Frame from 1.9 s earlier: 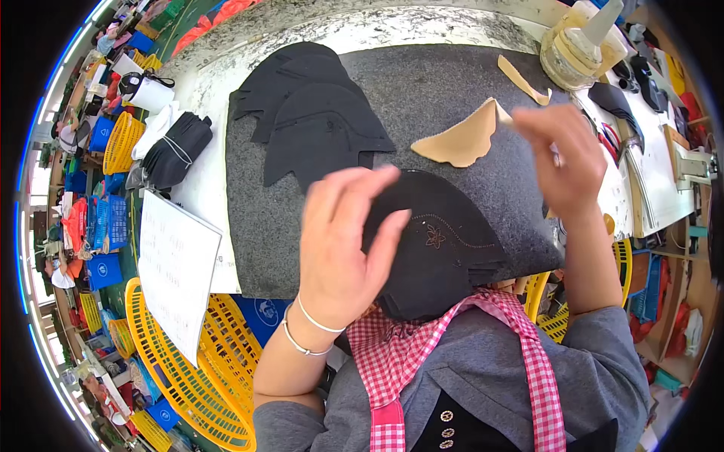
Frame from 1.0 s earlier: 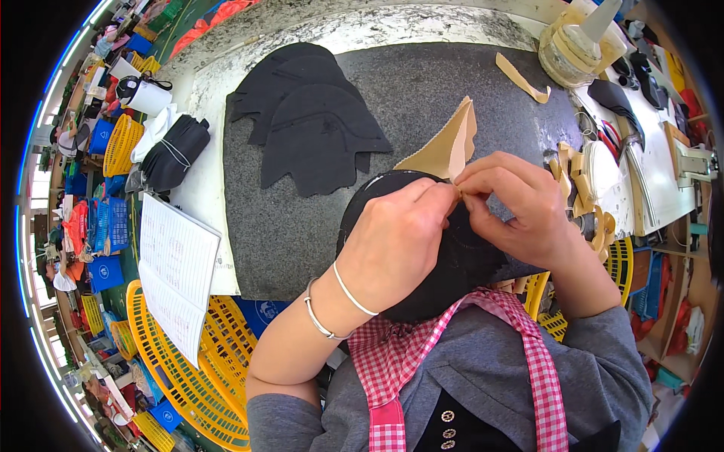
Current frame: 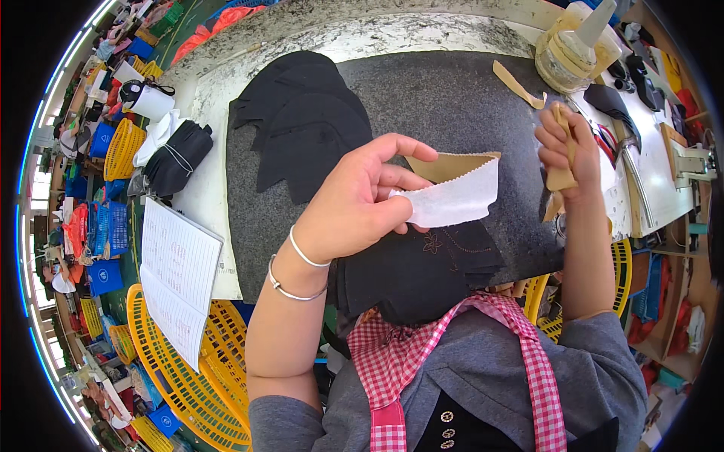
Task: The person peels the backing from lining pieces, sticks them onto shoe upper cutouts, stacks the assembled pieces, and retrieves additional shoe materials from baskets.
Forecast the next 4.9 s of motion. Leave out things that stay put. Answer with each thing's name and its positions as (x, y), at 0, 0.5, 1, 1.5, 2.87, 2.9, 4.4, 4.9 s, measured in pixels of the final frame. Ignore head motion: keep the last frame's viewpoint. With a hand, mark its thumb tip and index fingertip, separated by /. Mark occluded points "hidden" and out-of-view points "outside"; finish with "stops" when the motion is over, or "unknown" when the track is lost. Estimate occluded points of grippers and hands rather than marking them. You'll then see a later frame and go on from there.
white scalloped lining piece: (450, 198) (418, 201) (394, 205) (394, 209) (376, 192) stops
white scalloped lining piece: (431, 159) (431, 159) (431, 159) (431, 159) (472, 170) (471, 168) (410, 202) (438, 236)
left hand: (402, 206)/(430, 158) (365, 216)/(372, 168) (367, 248)/(359, 244) (374, 235)/(354, 251) (373, 229)/(350, 200) (364, 220)/(339, 193) (375, 212)/(376, 166) (394, 242)/(403, 180)
right hand: (569, 109)/(569, 127) (487, 145)/(491, 97) (432, 198)/(460, 206) (432, 209)/(472, 196) (486, 170)/(480, 160) (491, 163)/(482, 152) (506, 101)/(493, 113) (455, 180)/(449, 129)

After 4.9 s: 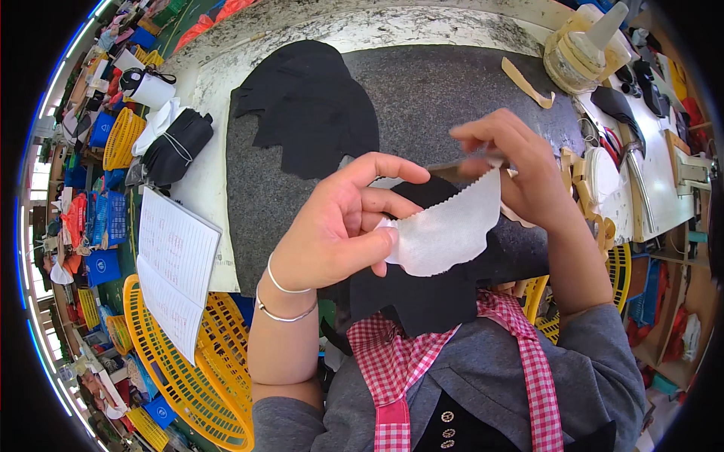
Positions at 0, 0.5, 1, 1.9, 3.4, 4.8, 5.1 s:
white scalloped lining piece: (448, 232) (410, 197) (412, 210) (413, 211) hidden hidden hidden
white scalloped lining piece: hidden (479, 127) (479, 127) (483, 126) (412, 135) (381, 160) (413, 184)
black shoe upper cutout: (319, 124) (319, 124) (319, 124) (293, 96) (420, 271) stops
left hand: (404, 236)/(414, 173) (328, 201)/(344, 201) (376, 234)/(366, 243) (240, 92)/(222, 74) (440, 257)/(418, 225) (423, 229)/(409, 224) (375, 210)/(346, 153)
right hand: (466, 175)/(463, 123) (465, 179)/(484, 172) (449, 198)/(471, 199) (482, 147)/(482, 142) (452, 224)/(440, 217) (440, 219)/(440, 208) (503, 131)/(484, 127)

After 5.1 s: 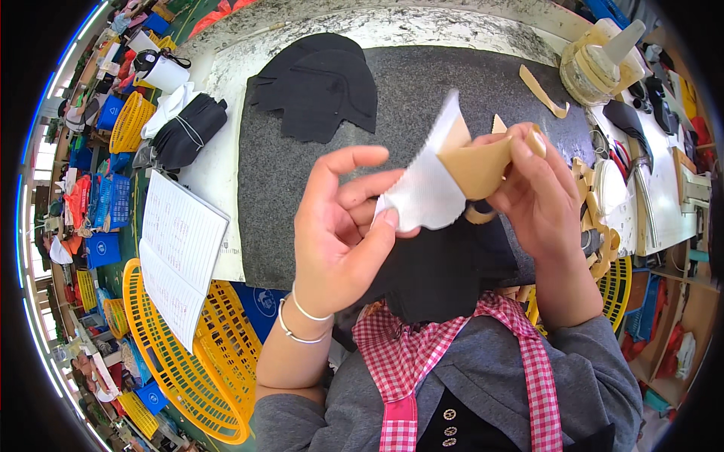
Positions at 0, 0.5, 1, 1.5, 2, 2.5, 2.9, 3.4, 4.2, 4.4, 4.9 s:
white scalloped lining piece: (428, 183) (445, 243) (420, 194) (415, 190) (398, 173) stops
white scalloped lining piece: (499, 125) (499, 125) (499, 125) (499, 125) (500, 134) (513, 154) (460, 162) (503, 146) (403, 145) (403, 149) (447, 143)
white scalloped lining piece: hidden hidden hidden hidden hidden hidden hidden (644, 128) (409, 81) stops
black shoe upper cutout: (317, 95) (317, 95) (317, 95) (317, 95) (336, 98) (445, 231) (421, 256) stops
left hand: (390, 206)/(364, 147) (388, 251)/(394, 204) (382, 223)/(379, 227) (385, 213)/(356, 216) (321, 82)/(293, 65) (348, 188)/(330, 127) (442, 230)/(445, 200) (428, 153)/(425, 150) (416, 224)/(437, 206) (411, 232)/(433, 211) (452, 261)/(420, 236)
right hand: (519, 136)/(500, 131) (493, 234)/(504, 183) (444, 185)/(469, 187) (444, 175)/(481, 161) (507, 167)/(493, 158) (517, 144)/(515, 162) (491, 182)/(494, 172) (678, 128)/(673, 116) (462, 214)/(457, 201) (460, 218)/(454, 203) (450, 229)/(454, 225)

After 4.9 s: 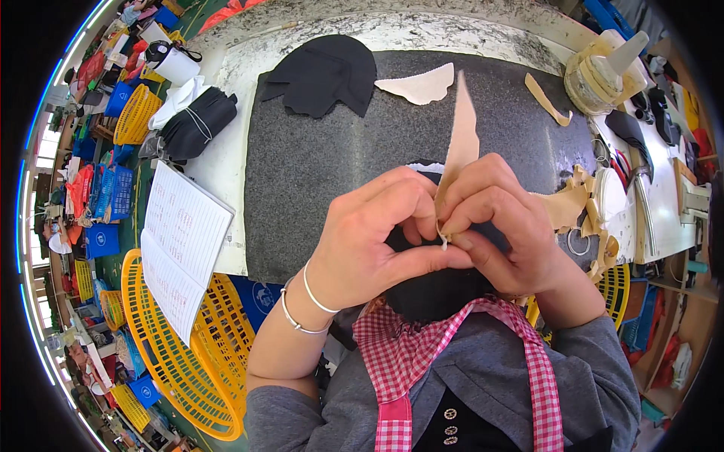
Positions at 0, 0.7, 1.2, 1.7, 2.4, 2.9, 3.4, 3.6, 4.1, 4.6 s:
white scalloped lining piece: (460, 141) (426, 257) (427, 204) (414, 199) (429, 201) stops
white scalloped lining piece: (419, 86) (419, 86) (419, 86) (419, 86) (444, 76) (471, 77) (486, 87) (501, 81) (524, 100) (626, 121)
tied bundle of black strips: hidden hidden hidden hidden hidden hidden (199, 313) (199, 313) (210, 290) (126, 314)
tied bundle of gray-brown pieces: hidden hidden hidden hidden (198, 346) (198, 346) (217, 303) (159, 353) (266, 336) hidden
left hand: (458, 259)/(428, 232) (372, 258)/(392, 208) (385, 238)/(379, 232) (389, 174)/(354, 167) (364, 65)/(325, 51) (109, 285)/(101, 280) (233, 300)/(214, 296) (150, 321)/(154, 314) (229, 312)/(215, 316) (123, 335)/(115, 330)
right hand: (457, 227)/(461, 222) (513, 258)/(522, 198) (467, 192)/(485, 196) (460, 168)/(498, 153) (470, 76)/(464, 61) (487, 80)/(481, 61) (509, 92)/(506, 84) (520, 88)/(513, 81) (541, 109)/(528, 96) (349, 121)/(342, 113)

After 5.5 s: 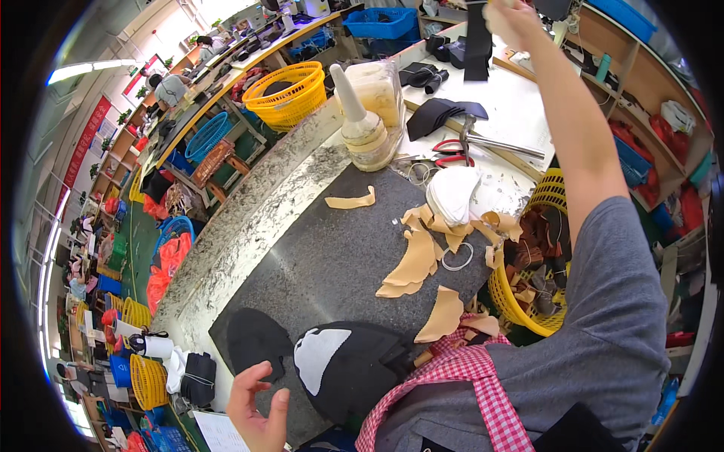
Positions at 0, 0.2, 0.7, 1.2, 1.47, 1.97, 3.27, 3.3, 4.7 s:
white scalloped lining piece: (496, 16) (452, 61) (294, 358) (256, 345) (268, 357) (269, 344) (283, 280) (284, 275) (316, 349)
black shoe upper cutout: (258, 339) (258, 339) (258, 339) (258, 339) (258, 339) (258, 339) (261, 345) (260, 345) (353, 371)
left hand: (290, 394)/(261, 366) (295, 386)/(277, 366) (302, 362)/(308, 355) (298, 357)/(297, 350) (307, 364)/(302, 355) (316, 361)/(305, 359) (247, 340)/(225, 337) (243, 342)/(223, 340) (310, 375)/(300, 387)
right hand: outside/(493, 1) (451, 43)/(444, 42) (322, 336)/(291, 340) (304, 347)/(291, 345) (318, 352)/(307, 351) (313, 349)/(306, 350) (331, 271)/(330, 268) (333, 266)/(331, 262) (336, 324)/(348, 300)

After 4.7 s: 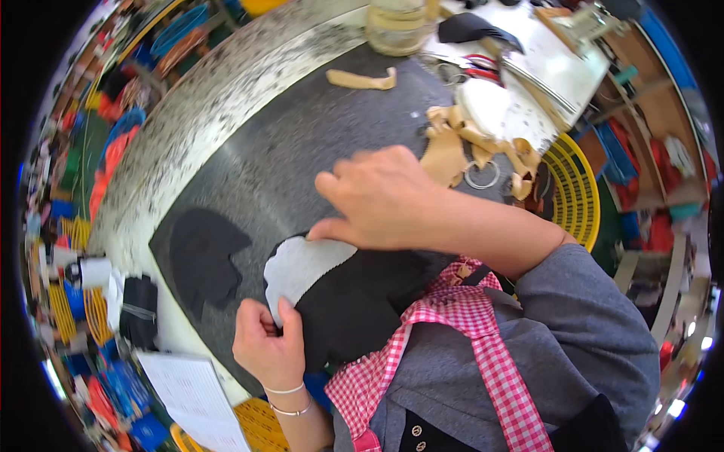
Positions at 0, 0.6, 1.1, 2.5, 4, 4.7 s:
bunch of tan backing paper scraps: (447, 153) (447, 153) (491, 150) (428, 126) hidden hidden
left hand: (284, 301)/(270, 318) (262, 293)/(250, 274) (330, 205)/(327, 169) (498, 186)/(518, 148) (500, 193)/(520, 153) (500, 191)/(518, 151)
right hand: (330, 231)/(351, 201) (493, 248)/(504, 235) (505, 157)/(506, 151) (461, 114)/(475, 105) (470, 141)/(459, 141) (474, 142)/(463, 138)

